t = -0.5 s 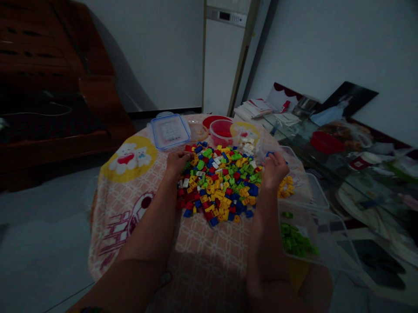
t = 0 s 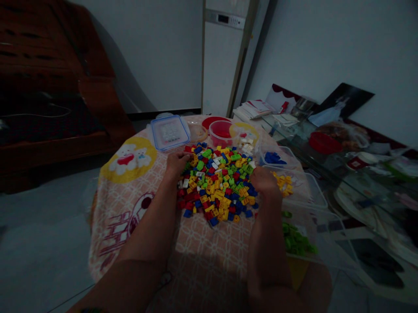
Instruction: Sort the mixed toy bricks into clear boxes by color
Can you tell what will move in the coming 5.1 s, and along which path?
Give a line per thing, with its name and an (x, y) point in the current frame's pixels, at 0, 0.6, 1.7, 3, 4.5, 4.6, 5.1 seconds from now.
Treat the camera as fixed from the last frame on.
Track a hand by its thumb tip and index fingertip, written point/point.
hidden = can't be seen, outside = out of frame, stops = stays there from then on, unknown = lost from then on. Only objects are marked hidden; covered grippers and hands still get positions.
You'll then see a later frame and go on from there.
right hand: (255, 177)/(254, 180) (253, 184)/(252, 188) (236, 161)/(232, 153) (229, 168)/(226, 163) (242, 162)/(240, 162) (239, 165)/(237, 166) (236, 173)/(234, 172)

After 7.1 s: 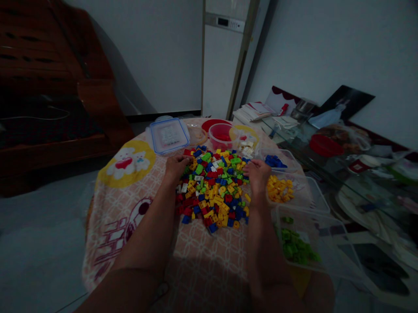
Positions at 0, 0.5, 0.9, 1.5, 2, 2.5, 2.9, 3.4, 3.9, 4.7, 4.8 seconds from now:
blue toy brick: hidden hidden hidden hidden (244, 177) (263, 163) hidden hidden hidden hidden hidden
right hand: (250, 163)/(248, 160) (256, 164)/(254, 160) (252, 171)/(245, 172) (251, 177)/(246, 179) (247, 181)/(244, 181) (261, 165)/(264, 161) (255, 169)/(250, 166) (245, 179)/(242, 181) (247, 179)/(242, 179) (244, 179)/(243, 182) (245, 180)/(243, 183)

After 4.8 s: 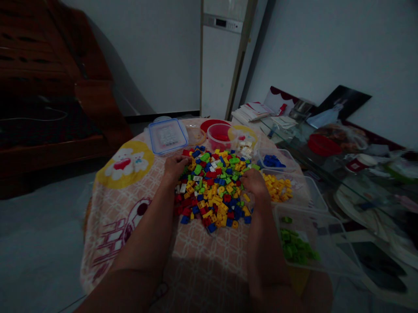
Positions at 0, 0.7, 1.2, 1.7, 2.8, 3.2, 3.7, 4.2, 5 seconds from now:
blue toy brick: hidden hidden hidden hidden hidden hidden (229, 169) (248, 163) (260, 163)
right hand: (243, 180)/(242, 183) (266, 163)/(276, 157) (244, 173)/(241, 176) (244, 179)/(241, 181) (263, 163)/(267, 157) (235, 168)/(232, 166) (230, 173)/(227, 171) (248, 163)/(247, 162) (267, 161)/(275, 156)

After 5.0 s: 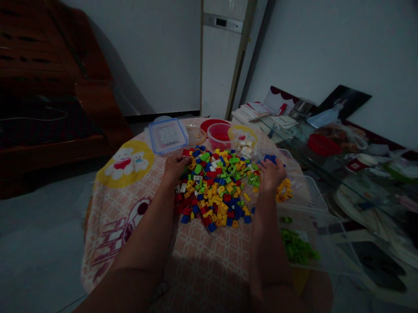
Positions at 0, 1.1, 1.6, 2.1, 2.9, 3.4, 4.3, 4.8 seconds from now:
blue toy brick: hidden (219, 177) (232, 166) (260, 163) hidden hidden hidden hidden
right hand: (267, 161)/(275, 156) (221, 183)/(220, 182) (231, 167)/(232, 168) (265, 160)/(267, 157) (220, 183)/(215, 180) (226, 173)/(224, 174) (249, 164)/(248, 163) (237, 182)/(233, 184)

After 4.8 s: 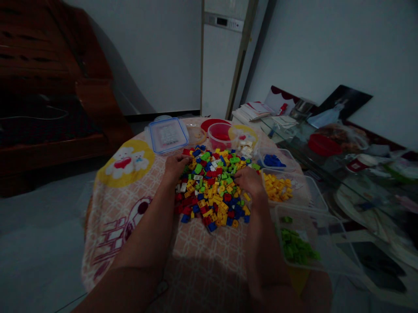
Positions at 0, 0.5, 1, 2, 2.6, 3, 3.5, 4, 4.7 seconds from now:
right hand: (237, 182)/(234, 183) (238, 183)/(233, 183) (242, 172)/(240, 171) (239, 178)/(236, 181) (239, 179)/(239, 178) (240, 172)/(237, 177) (261, 162)/(263, 156) (227, 178)/(228, 181) (236, 179)/(232, 177)

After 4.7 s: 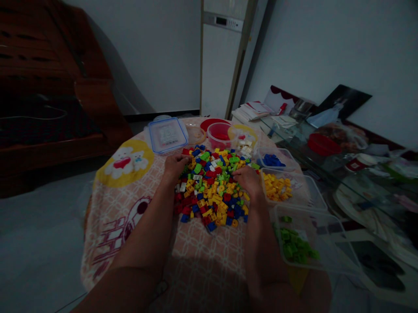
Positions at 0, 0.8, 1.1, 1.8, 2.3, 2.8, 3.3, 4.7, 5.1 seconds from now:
right hand: (236, 178)/(231, 177) (237, 177)/(233, 178) (245, 168)/(242, 167) (257, 163)/(255, 159) (235, 170)/(231, 171) (243, 171)/(238, 173) (230, 178)/(228, 181) (222, 184)/(224, 187) (225, 178)/(228, 187)

